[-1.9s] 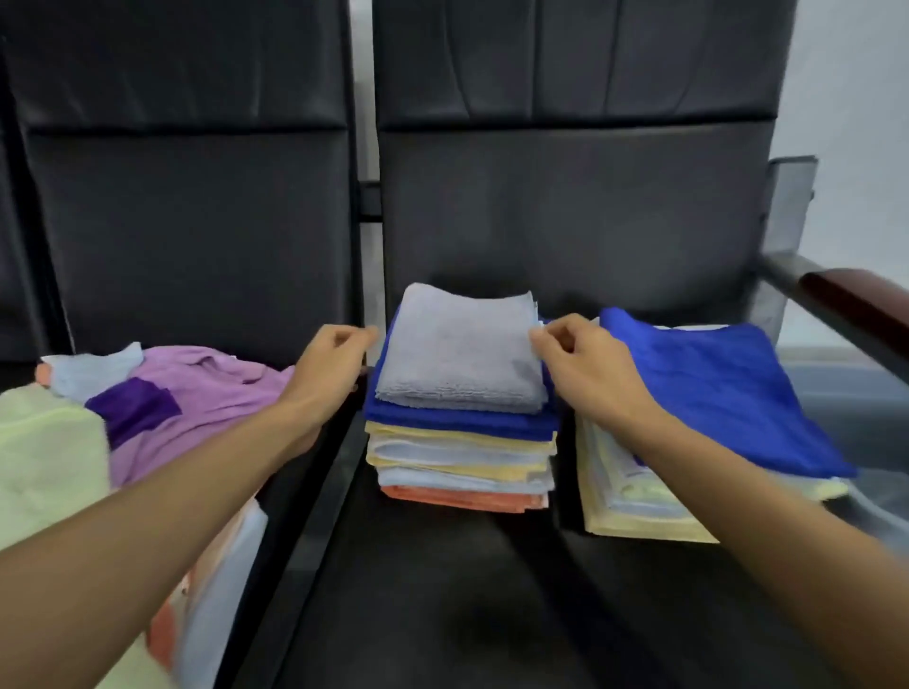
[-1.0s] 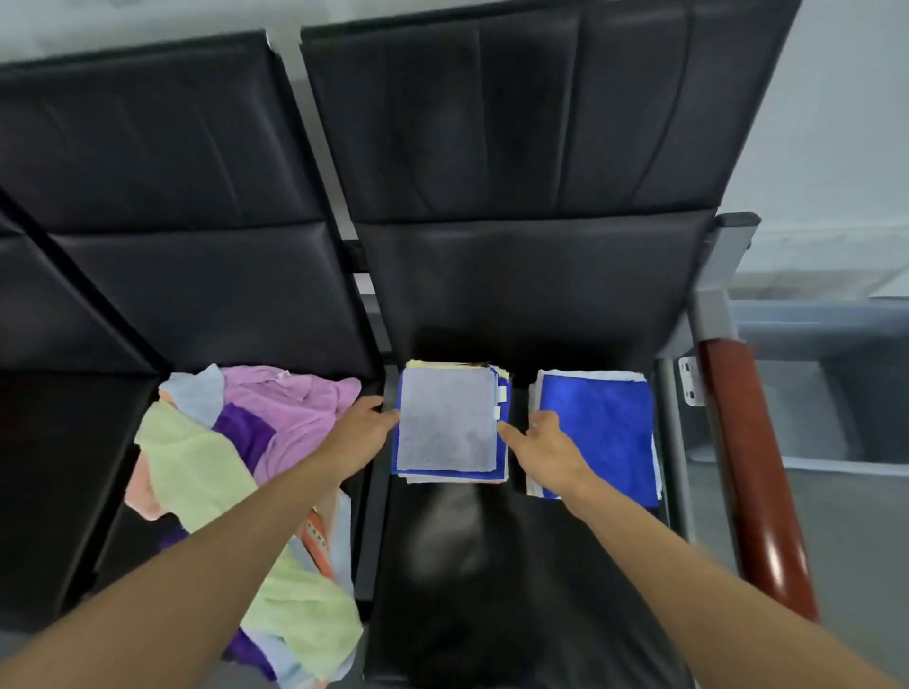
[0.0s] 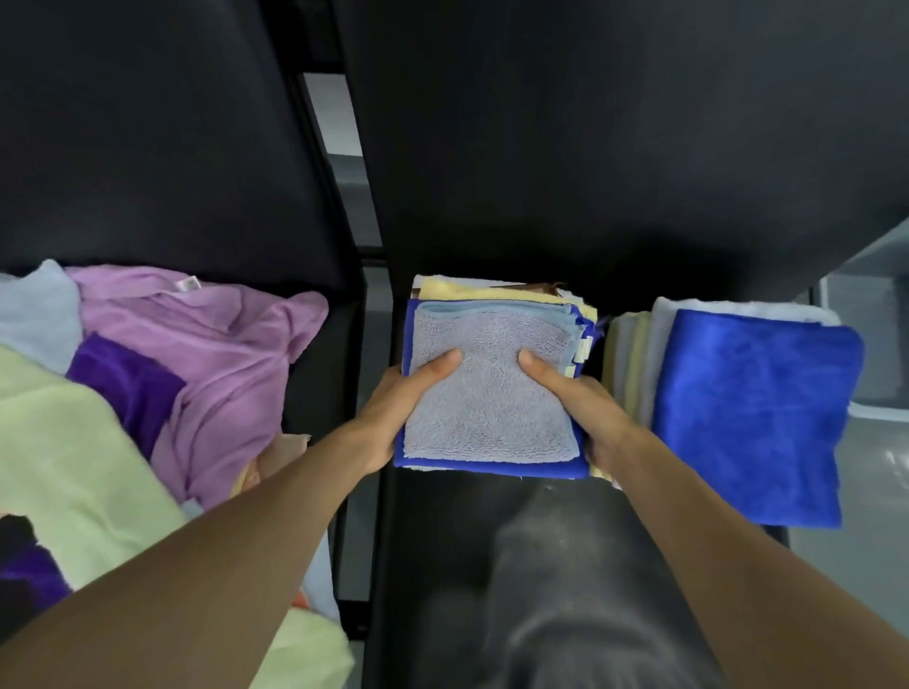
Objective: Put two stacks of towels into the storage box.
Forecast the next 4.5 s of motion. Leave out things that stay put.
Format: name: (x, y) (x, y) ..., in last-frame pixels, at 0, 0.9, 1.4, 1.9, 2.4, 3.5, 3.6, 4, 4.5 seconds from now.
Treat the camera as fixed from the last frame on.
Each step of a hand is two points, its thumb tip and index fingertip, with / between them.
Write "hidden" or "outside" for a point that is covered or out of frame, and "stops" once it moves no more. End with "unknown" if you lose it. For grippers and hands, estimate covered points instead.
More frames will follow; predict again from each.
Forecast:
towel stack with gray top: (491, 381) outside hidden outside outside (816, 307) (820, 306) (872, 302) (872, 302)
left hand: (467, 362)/(458, 365) outside/(782, 426) unknown
right hand: (513, 366)/(514, 375) outside unknown

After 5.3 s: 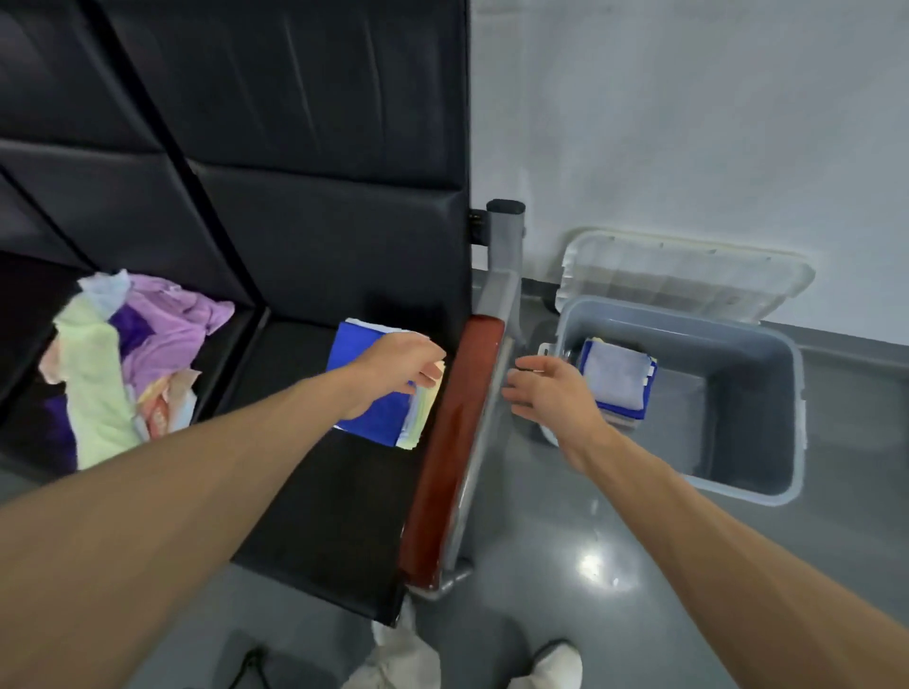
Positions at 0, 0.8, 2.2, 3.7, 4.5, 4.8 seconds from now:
towel stack with blue top: (381, 391) (398, 396) (580, 391) (693, 417) (692, 403) (693, 401)
left hand: (440, 352)/(447, 361) (364, 361)/(367, 371) (571, 377)/(566, 377) (698, 384)/(687, 385) (679, 383)/(676, 388) (681, 342)/(679, 347)
right hand: (510, 374)/(514, 364) (387, 358)/(421, 385) (640, 403)/(639, 393) (730, 390)/(732, 388) (728, 399)/(727, 392) (726, 361)/(723, 355)

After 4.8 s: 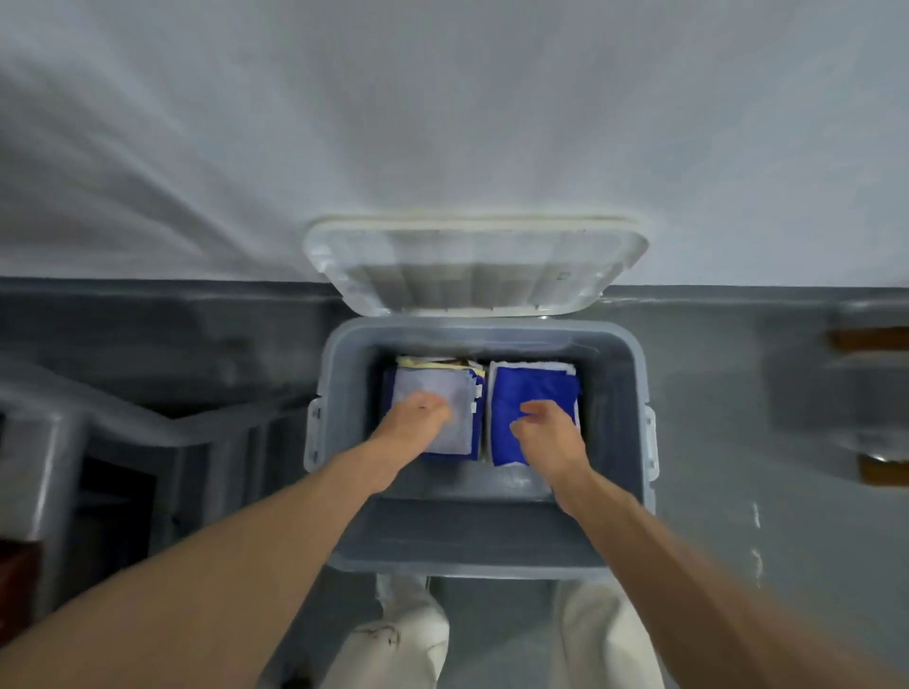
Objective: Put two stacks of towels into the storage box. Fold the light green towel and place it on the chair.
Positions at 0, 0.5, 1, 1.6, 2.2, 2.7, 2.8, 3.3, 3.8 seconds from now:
left hand: (453, 409)/(455, 412) (103, 603)/(160, 595) unknown
right hand: (522, 425)/(525, 404) (338, 632)/(345, 558) unknown

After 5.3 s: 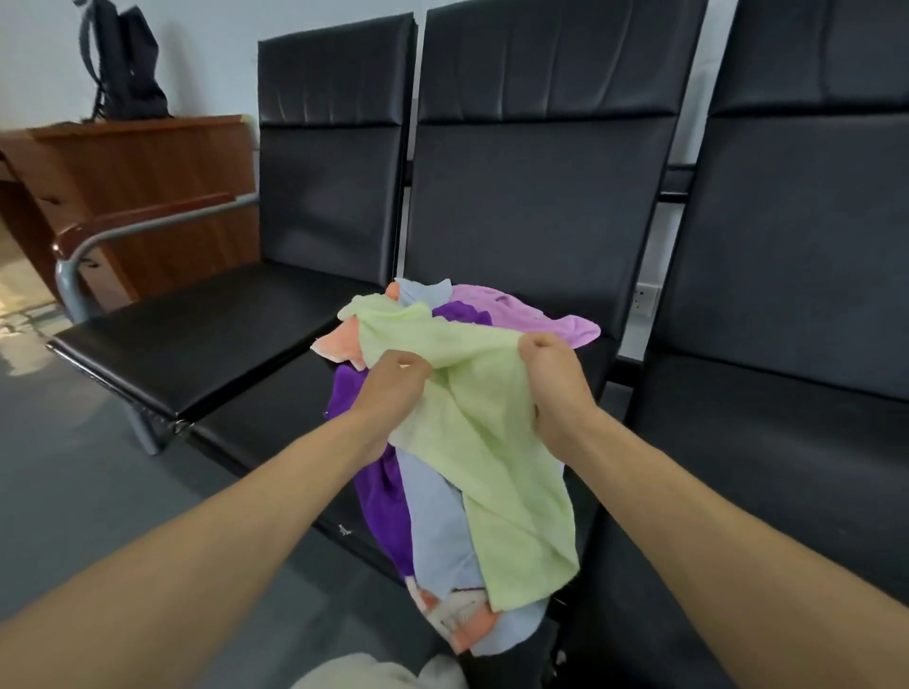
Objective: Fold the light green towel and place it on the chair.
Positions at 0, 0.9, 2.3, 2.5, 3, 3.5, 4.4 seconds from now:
light green towel: (480, 419) (847, 592) outside outside outside (849, 587) outside
left hand: (427, 367)/(422, 373) (741, 497)/(777, 476) (833, 532)/(868, 473) (833, 542)/(884, 503) (840, 565)/(816, 566) (718, 484)/(688, 491) outside
right hand: (520, 354)/(503, 357) outside outside outside outside outside unknown

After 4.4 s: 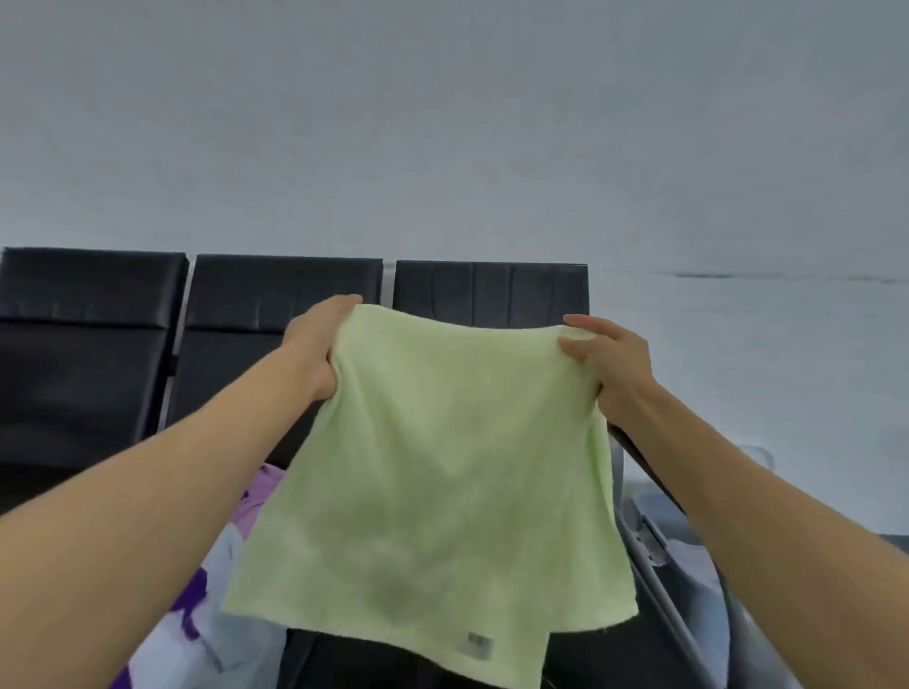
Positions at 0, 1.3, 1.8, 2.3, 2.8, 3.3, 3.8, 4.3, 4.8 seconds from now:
light green towel: (454, 476) (511, 536) (496, 497) (495, 529) (485, 558) (484, 609) (486, 613) (485, 614) (467, 642)
left hand: (371, 305)/(363, 306) (360, 383)/(343, 361) (358, 353)/(352, 357) (345, 360)/(355, 347) (387, 466)/(388, 467) (389, 571)/(383, 577) (384, 606)/(360, 625) (386, 614)/(353, 582) (370, 618)/(363, 606)
right hand: (562, 340)/(563, 317) (635, 333)/(628, 339) (638, 346)/(628, 348) (625, 360)/(623, 350) (582, 457)/(580, 453) (579, 580)/(584, 576) (596, 645)/(597, 637) (587, 627)/(621, 628) (570, 668)/(570, 659)

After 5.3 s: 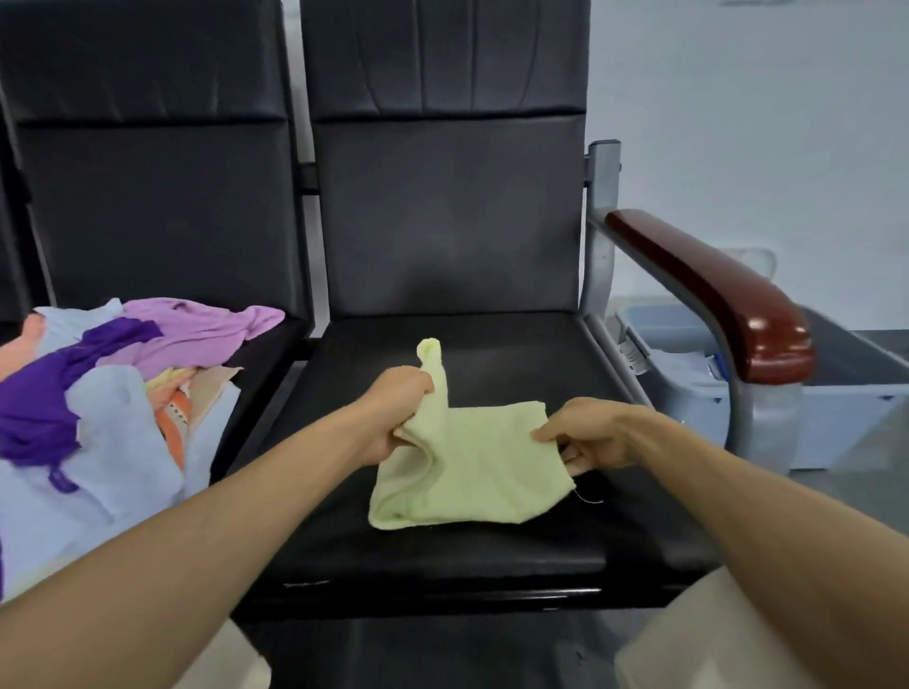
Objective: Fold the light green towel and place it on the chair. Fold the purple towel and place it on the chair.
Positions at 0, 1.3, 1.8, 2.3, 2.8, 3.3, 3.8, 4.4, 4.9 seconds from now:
light green towel: (469, 457) (389, 395) (368, 369) (385, 334) (371, 334) stops
dark purple towel: (50, 398) (50, 398) (50, 398) (50, 398) (50, 398) (50, 398) (33, 389) (282, 371) (390, 461)
left hand: (426, 395)/(434, 396) (354, 361)/(341, 357) (322, 358)/(323, 351) (350, 328)/(342, 325) (314, 352)/(318, 335) (25, 393)/(62, 376) outside (279, 352)/(280, 314) (456, 419)/(447, 408)
right hand: (534, 441)/(525, 448) (408, 309)/(401, 326) (411, 350)/(401, 328) (423, 330)/(410, 311) (399, 350)/(391, 321) (174, 385)/(171, 389) (61, 406)/(60, 414) (298, 314)/(284, 323) (472, 383)/(474, 379)

